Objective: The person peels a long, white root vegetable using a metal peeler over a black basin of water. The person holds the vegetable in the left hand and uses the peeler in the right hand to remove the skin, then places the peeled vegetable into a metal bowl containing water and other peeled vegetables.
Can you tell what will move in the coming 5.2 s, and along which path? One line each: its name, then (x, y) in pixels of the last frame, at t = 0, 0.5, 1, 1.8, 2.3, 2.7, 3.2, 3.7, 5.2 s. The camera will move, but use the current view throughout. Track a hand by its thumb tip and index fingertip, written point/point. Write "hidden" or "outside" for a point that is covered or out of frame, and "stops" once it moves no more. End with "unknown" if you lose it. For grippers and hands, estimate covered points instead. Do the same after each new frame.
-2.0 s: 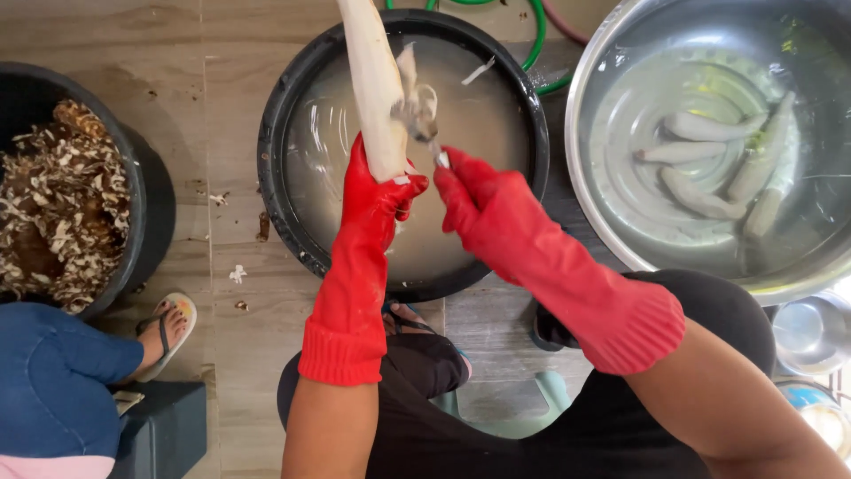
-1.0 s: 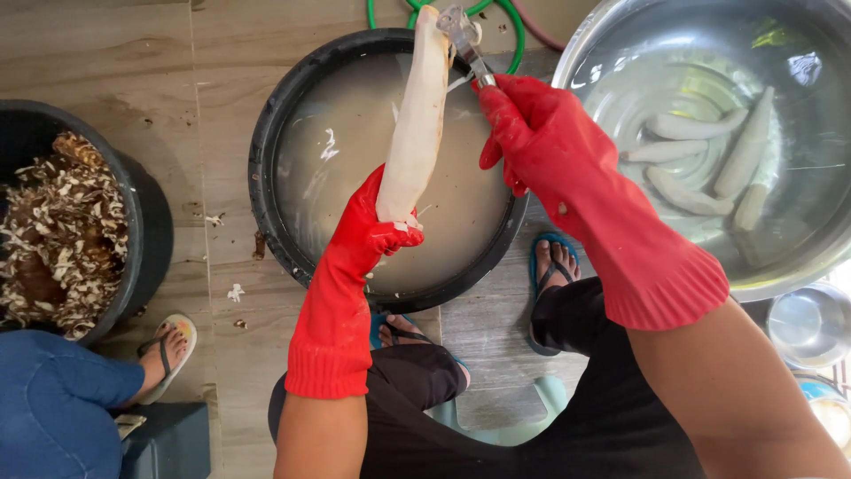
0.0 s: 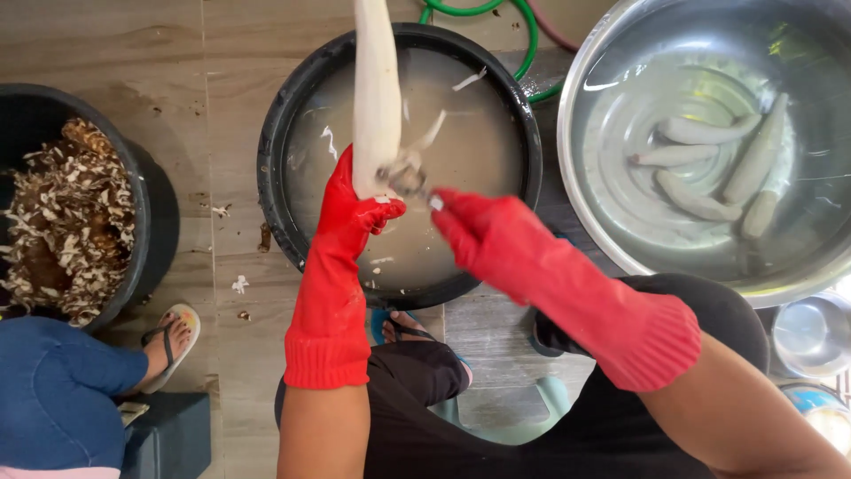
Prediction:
long white root vegetable: (378, 90) (383, 95) (378, 96) (373, 92) (369, 95) (392, 99) (388, 100) (386, 146) (384, 149)
metal peeler: (420, 190) (429, 147) (419, 150) (424, 131) (418, 144) (449, 107) (443, 144) (440, 183) (490, 75)
left hand: (401, 212)/(384, 154) (410, 205)/(383, 146) (407, 199)/(389, 149) (404, 207)/(384, 141) (407, 203)/(383, 137) (412, 202)/(386, 144) (415, 203)/(367, 135) (409, 190)/(375, 166) (399, 228)/(377, 187)
right hand: (439, 211)/(443, 194) (433, 184)/(441, 164) (422, 188)/(429, 172) (429, 173)/(437, 162) (427, 186)/(432, 171) (459, 144)/(467, 127) (454, 179)/(461, 164) (442, 198)/(448, 212) (491, 107)/(490, 94)

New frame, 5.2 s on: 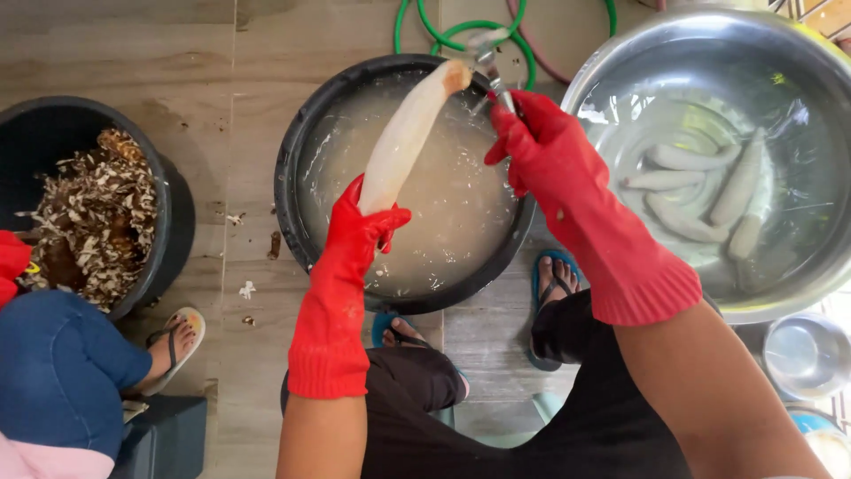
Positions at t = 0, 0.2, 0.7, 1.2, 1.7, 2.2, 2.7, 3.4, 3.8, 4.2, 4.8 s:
long white root vegetable: (399, 146) (413, 177) (372, 182) (331, 195) (315, 193) (330, 188) (355, 166) (388, 150) (388, 146) (394, 145) (386, 149)
metal peeler: (495, 80) (481, 71) (434, 162) (462, 160) (448, 153) (432, 159) (416, 130) (421, 119) (421, 112) (428, 103) (417, 113)
left hand: (409, 217)/(390, 181) (416, 232)/(406, 197) (377, 226)/(354, 177) (338, 235)/(321, 181) (314, 228)/(299, 176) (339, 228)/(314, 175) (376, 212)/(342, 161) (412, 193)/(357, 150) (416, 185)/(352, 161) (413, 191)/(364, 150) (403, 190)/(360, 151)
right hand: (495, 106)/(494, 98) (484, 94)/(463, 95) (466, 182)/(451, 155) (479, 169)/(474, 152) (473, 167)/(468, 149) (447, 176)/(450, 157) (426, 159)/(425, 155) (425, 146)/(413, 141) (424, 145)/(413, 143) (430, 138)/(423, 135) (422, 143)/(425, 142)

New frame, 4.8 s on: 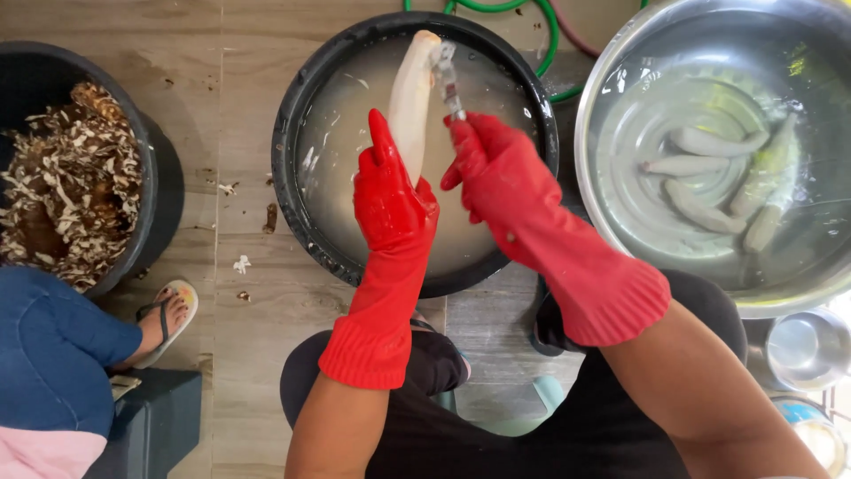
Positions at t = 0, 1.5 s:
left hand: (422, 175)/(379, 129) (447, 181)/(402, 116)

